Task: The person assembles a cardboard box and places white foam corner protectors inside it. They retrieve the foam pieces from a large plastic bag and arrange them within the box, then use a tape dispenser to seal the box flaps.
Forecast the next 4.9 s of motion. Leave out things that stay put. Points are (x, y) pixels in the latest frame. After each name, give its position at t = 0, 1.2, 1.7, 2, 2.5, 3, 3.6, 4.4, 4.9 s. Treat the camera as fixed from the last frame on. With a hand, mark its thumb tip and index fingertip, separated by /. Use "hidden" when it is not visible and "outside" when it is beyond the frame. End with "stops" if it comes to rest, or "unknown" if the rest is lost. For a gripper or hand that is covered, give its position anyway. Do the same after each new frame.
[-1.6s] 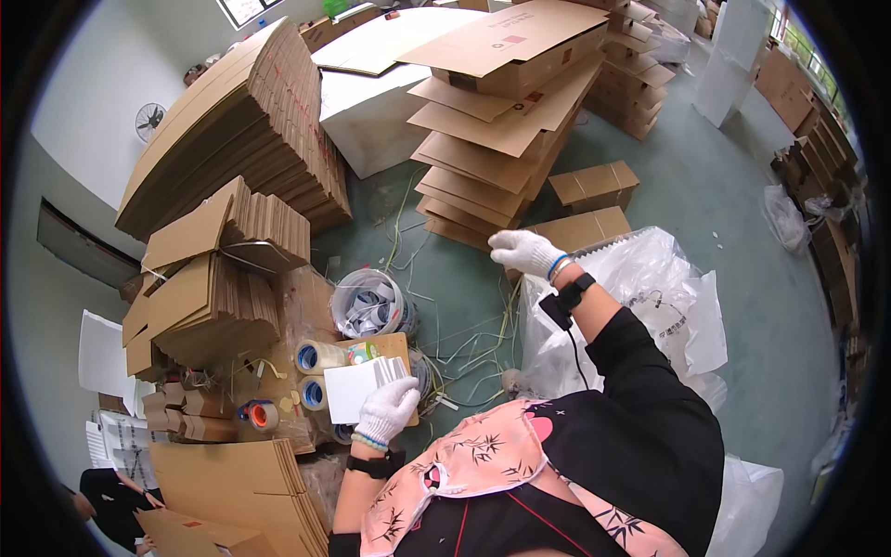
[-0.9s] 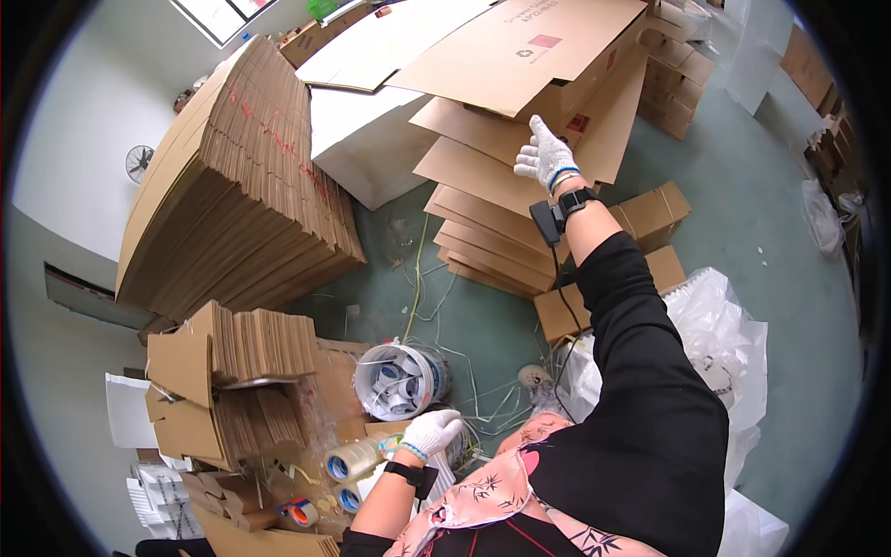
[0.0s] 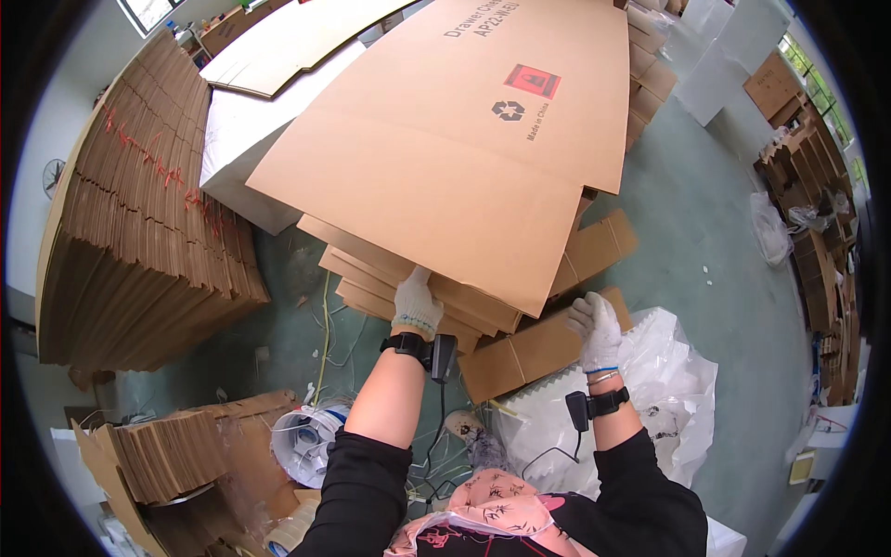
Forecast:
large printed cardboard box: (459, 146) hidden hidden hidden hidden hidden hidden hidden outside
right hand: (598, 298)/(583, 295) (366, 500)/(364, 493) outside unknown

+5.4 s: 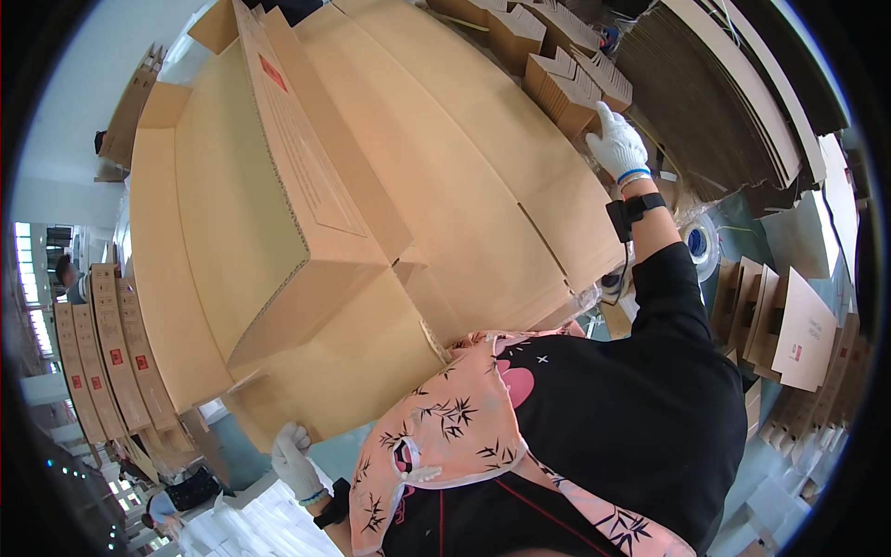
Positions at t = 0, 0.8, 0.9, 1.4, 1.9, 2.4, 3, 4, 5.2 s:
large printed cardboard box: (265, 237) (264, 235) (265, 244) (264, 263) (227, 293) (196, 316) (205, 302) (240, 263) (278, 298)
folded cardboard corner piece: (589, 139) (581, 136) (576, 133) (545, 70) (430, 52) (184, 311) (209, 320) hidden hidden
flat cardboard insert sheet: hidden hidden hidden hidden hidden hidden hidden (788, 107) (752, 75)
left hand: (276, 433)/(294, 425) (257, 448)/(277, 443) (241, 445)/(259, 439) (185, 413)/(190, 388) (186, 383)/(203, 369) (187, 378)/(191, 364) (193, 367)/(194, 359) (189, 420)/(192, 397) (179, 466)/(181, 450)
right hand: (594, 134)/(601, 104) (585, 136)/(595, 118) (586, 134)/(592, 119) (562, 103)/(556, 95) (458, 34)/(442, 28) (140, 274)/(162, 276) (182, 296)/(191, 294) (455, 127)/(448, 71) (776, 138)/(782, 140)

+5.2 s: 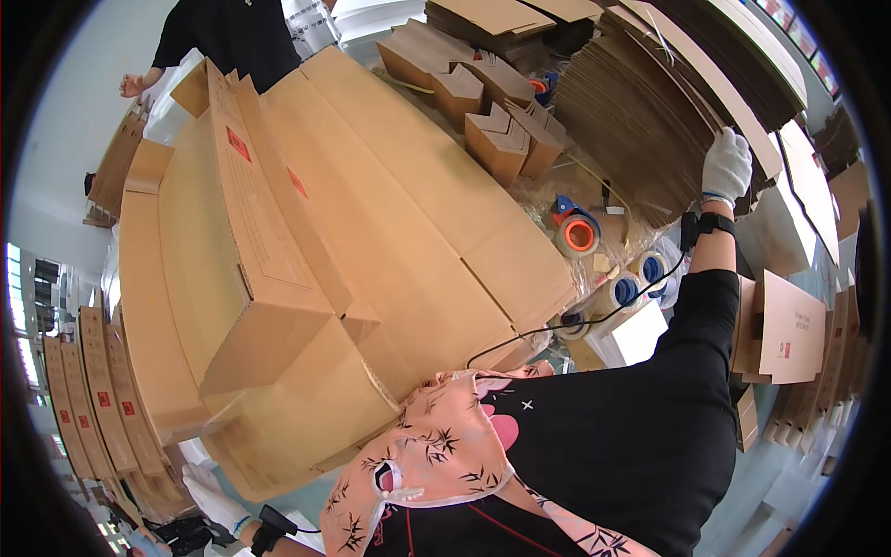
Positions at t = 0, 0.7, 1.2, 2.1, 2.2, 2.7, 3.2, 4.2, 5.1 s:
flat cardboard insert sheet: (689, 86) (167, 378) (197, 298) (316, 231) (316, 231) hidden hidden hidden hidden
left hand: (183, 482)/(184, 468) (128, 412)/(128, 395) (139, 406)/(139, 386) (198, 311)/(189, 302) (208, 312)/(196, 301) (612, 371)/(596, 347) (685, 427)/(680, 418) (700, 447)/(699, 432) (701, 452)/(692, 441)
right hand: (716, 133)/(722, 133) (258, 261)/(218, 204) (226, 227)/(195, 222) (545, 382)/(551, 374) (568, 423)/(571, 424) (666, 462)/(663, 465) (665, 431)/(658, 435) (722, 471)/(720, 475) (708, 466)/(705, 466)

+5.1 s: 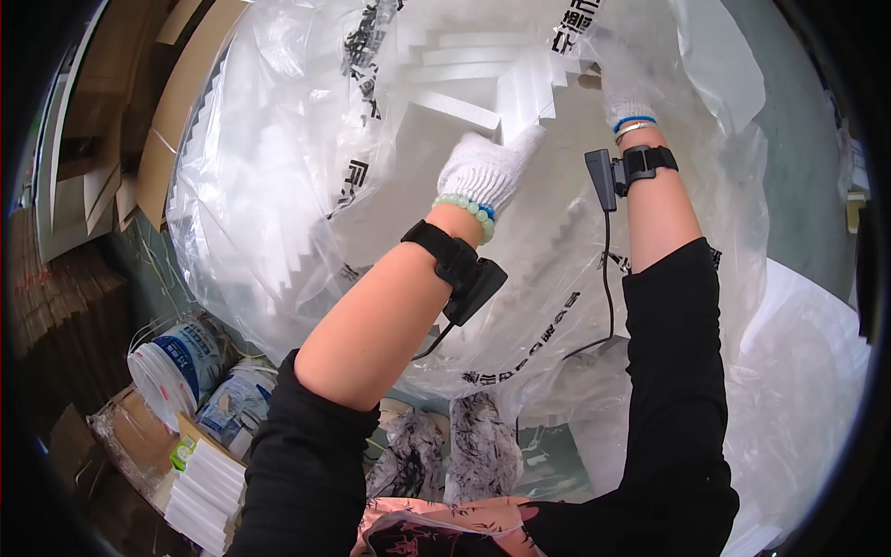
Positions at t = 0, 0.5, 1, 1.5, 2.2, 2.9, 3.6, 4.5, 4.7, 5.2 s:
stack of white foam corner protectors: (501, 84) (486, 72) (495, 86) (506, 122) (506, 266) (513, 261) (141, 537) outside outside outside
left hand: (535, 128)/(496, 152) (503, 95)/(492, 136) (488, 108)/(480, 128) (463, 184)/(465, 201) (419, 350)/(382, 313) (451, 365)/(436, 327) unknown
right hand: (590, 41)/(590, 42) (592, 5)/outside (591, 13)/(595, 2) (596, 60)/(596, 36) (603, 219)/(608, 199) (600, 228)/(604, 209) unknown

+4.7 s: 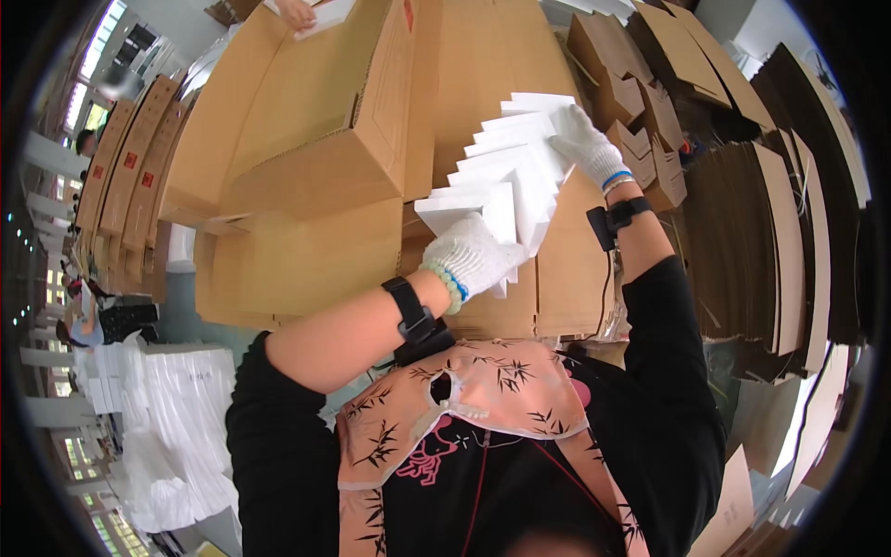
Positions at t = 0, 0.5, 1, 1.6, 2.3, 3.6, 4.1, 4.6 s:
large printed cardboard box: (299, 153) (299, 153) (299, 153) (299, 153) (299, 153) (368, 208) (393, 176) (359, 183)
flat cardboard insert sheet: hidden hidden (279, 225) (279, 225) (279, 225) (336, 267) (380, 229) (308, 220)
stack of white foam corner protectors: (504, 174) (536, 216) (587, 293) stops
white foam corner protector: hidden (494, 80) (391, 58) (408, 204) (456, 88) (224, 217) stops
white foam corner protector: hidden (561, 75) (389, 64) (414, 218) (461, 97) (365, 163) (533, 184) (533, 184)
left hand: (526, 252)/(490, 248) (339, 288)/(374, 174) (221, 206)/(228, 147) (184, 297)/(189, 244) (237, 248)/(244, 201) (220, 274)/(223, 247) (212, 265)/(215, 231) (179, 245)/(180, 218)
right hand: (552, 139)/(577, 102) (693, 146)/(661, 129) (473, 31)/(464, 2) (472, 174)/(460, 131) (528, 85)/(481, 33) (445, 108)/(373, 80) (635, 237)/(655, 185) (623, 437)/(644, 458)

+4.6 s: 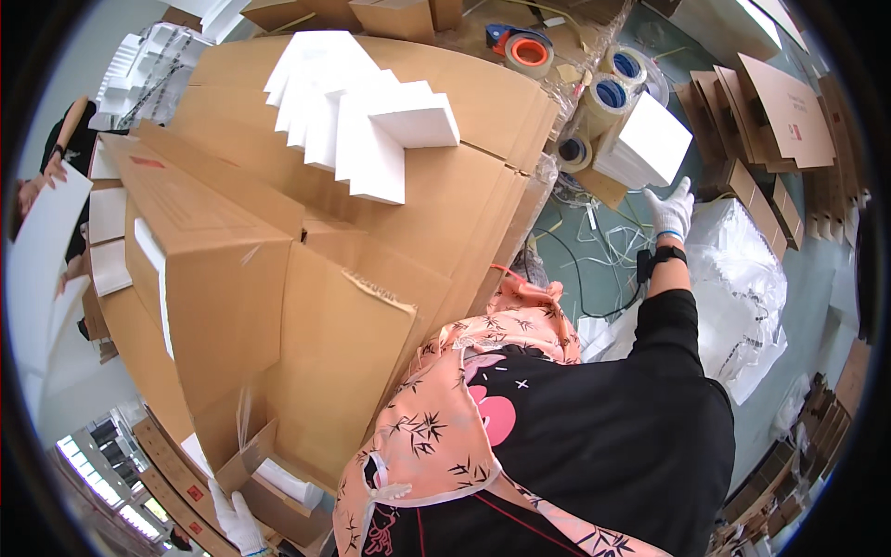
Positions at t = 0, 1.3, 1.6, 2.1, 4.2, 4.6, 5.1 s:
flat white foam square: (654, 138) (168, 404) (175, 443) (175, 443) hidden hidden hidden
left hand: (232, 496)/(217, 483) (306, 505)/(271, 497) (328, 496)/(299, 486) (314, 460)/(294, 439) unknown
right hand: (651, 190)/(689, 178) (151, 344)/(134, 343) (179, 380)/(161, 377) outside unknown

